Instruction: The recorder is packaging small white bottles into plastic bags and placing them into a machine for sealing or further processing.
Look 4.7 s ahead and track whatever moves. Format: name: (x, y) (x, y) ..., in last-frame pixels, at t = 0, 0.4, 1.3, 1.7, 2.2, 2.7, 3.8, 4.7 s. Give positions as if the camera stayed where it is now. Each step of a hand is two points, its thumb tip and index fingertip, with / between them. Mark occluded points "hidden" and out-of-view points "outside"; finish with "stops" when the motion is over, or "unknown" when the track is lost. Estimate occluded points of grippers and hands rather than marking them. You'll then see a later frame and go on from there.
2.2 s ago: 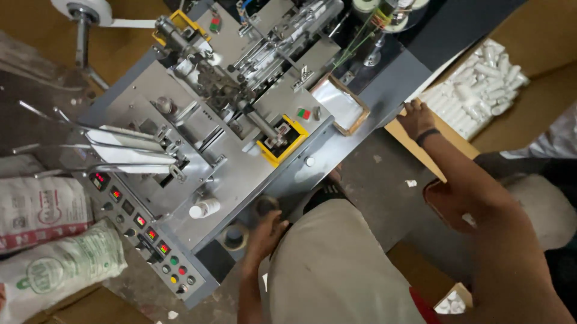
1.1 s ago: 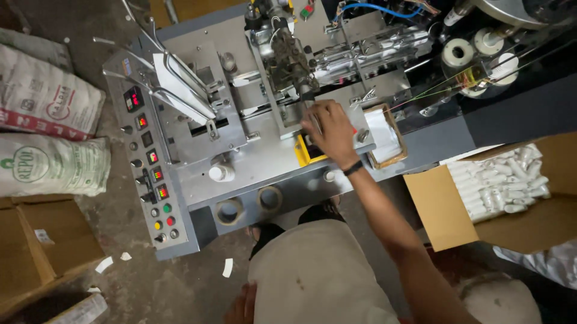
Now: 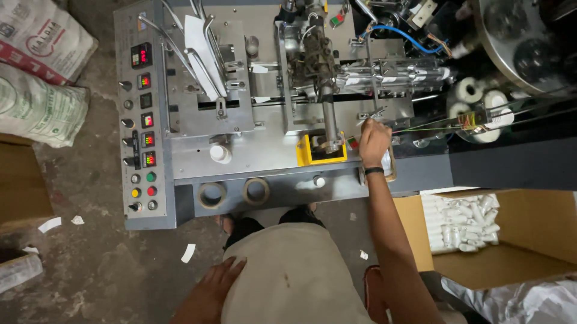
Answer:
left hand: (240, 306)/(242, 260) (241, 307)/(242, 259) (247, 323)/(248, 254) stops
right hand: (369, 122)/(365, 130) (362, 128)/(360, 136) (363, 131)/(359, 137) (362, 129)/(358, 136) (360, 130)/(357, 138) (362, 129)/(358, 133) (366, 126)/(360, 133) (368, 127)/(363, 130)

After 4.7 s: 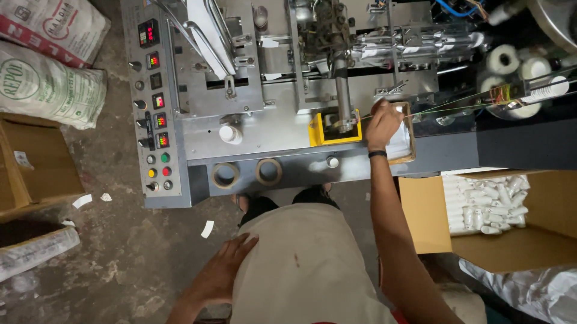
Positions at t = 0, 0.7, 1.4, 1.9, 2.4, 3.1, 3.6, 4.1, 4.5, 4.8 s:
stack of white paper cups: (546, 88) (546, 88) (546, 88) (546, 88) (546, 88) (546, 88) (552, 76) (437, 143) (355, 191) (336, 176)
left hand: (252, 300)/(258, 236) (251, 300)/(257, 236) (253, 298)/(256, 236) (253, 296)/(257, 237) (253, 299)/(259, 235) (253, 270)/(259, 234) (260, 273)/(269, 233) (266, 291)/(267, 233) (256, 291)/(259, 236) (253, 299)/(257, 240)
right hand: (383, 104)/(378, 107) (376, 107)/(371, 114) (375, 108)/(371, 116) (381, 105)/(374, 111) (377, 105)/(371, 113) (552, 79)/outside (533, 75)/(572, 81) (576, 83)/(567, 69) (355, 181)/(344, 175) (338, 170)/(329, 172)

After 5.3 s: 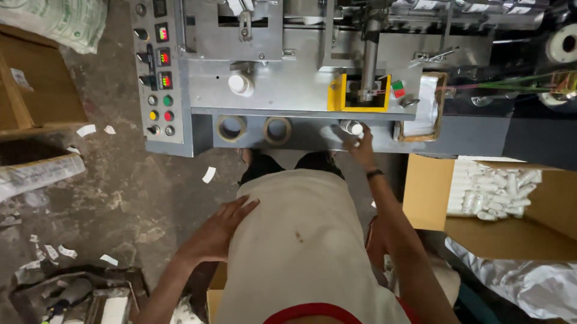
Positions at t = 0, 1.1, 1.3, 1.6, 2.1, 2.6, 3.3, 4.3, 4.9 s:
stack of white paper cups: (352, 129) (259, 85) (258, 80) stops
clear plastic bag: hidden hidden hidden hidden hidden (419, 93) (343, 123) (280, 123) (273, 123)
left hand: (249, 260)/(257, 200) (245, 266)/(249, 205) (245, 270)/(249, 206) (242, 268)/(251, 204) (247, 261)/(259, 197) (254, 259)/(266, 198) (298, 164)/(288, 131) (269, 129)/(268, 135) (269, 141)/(265, 138)
right hand: (347, 138)/(362, 121) (256, 101)/(254, 73) (271, 112)/(272, 91) (294, 140)/(290, 130) (419, 105)/(425, 97) (413, 102)/(420, 101) (355, 124)/(359, 120) (292, 126)/(292, 125) (273, 145)/(275, 139)

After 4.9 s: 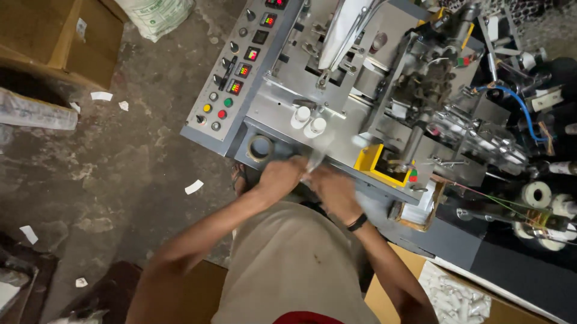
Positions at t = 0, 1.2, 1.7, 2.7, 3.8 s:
stack of white paper cups: (316, 128) (330, 174) (341, 178) (343, 200) hidden
clear plastic bag: (315, 162) (341, 155) (352, 166) (350, 190) hidden
left hand: (303, 175)/(300, 171) (331, 156)/(339, 146) (352, 195)/(354, 158) (356, 177)/(357, 170) (355, 200)/(353, 185)
right hand: (310, 179)/(312, 175) (349, 149)/(353, 139) (349, 175)/(350, 162) (357, 187)/(375, 165) outside

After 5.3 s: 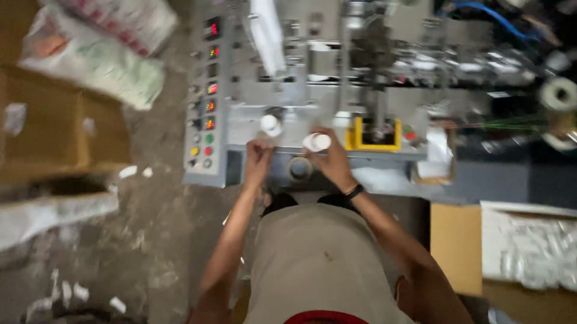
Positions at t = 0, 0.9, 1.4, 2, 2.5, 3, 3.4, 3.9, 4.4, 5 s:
stack of white paper cups: (317, 142) (303, 126) stops
left hand: (270, 149)/(263, 144) (272, 212)/(274, 200) (277, 246)/(269, 211) (277, 241)/(273, 212) (277, 246)/(270, 214) stops
right hand: (304, 153)/(311, 134) (358, 91)/(370, 73) (364, 88)/(375, 74) (431, 89)/(405, 73) (436, 104)/(416, 82) (424, 102)/(405, 85) (487, 97)/(456, 57) (426, 92)/(402, 79) (450, 97)/(427, 75) (445, 92)/(416, 74)

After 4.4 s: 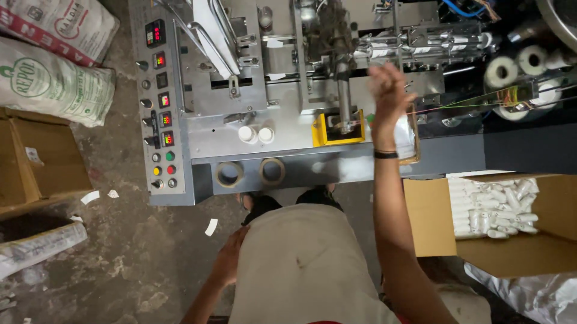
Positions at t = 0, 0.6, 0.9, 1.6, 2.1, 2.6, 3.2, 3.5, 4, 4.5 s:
right hand: (407, 95)/(383, 72) (402, 90)/(373, 72) (429, 89)/(394, 52) (403, 91)/(379, 64) (381, 96)/(368, 72) (420, 86)/(398, 58) (400, 95)/(380, 72) (426, 102)/(399, 68) (411, 107)/(387, 71) (397, 102)/(381, 78)

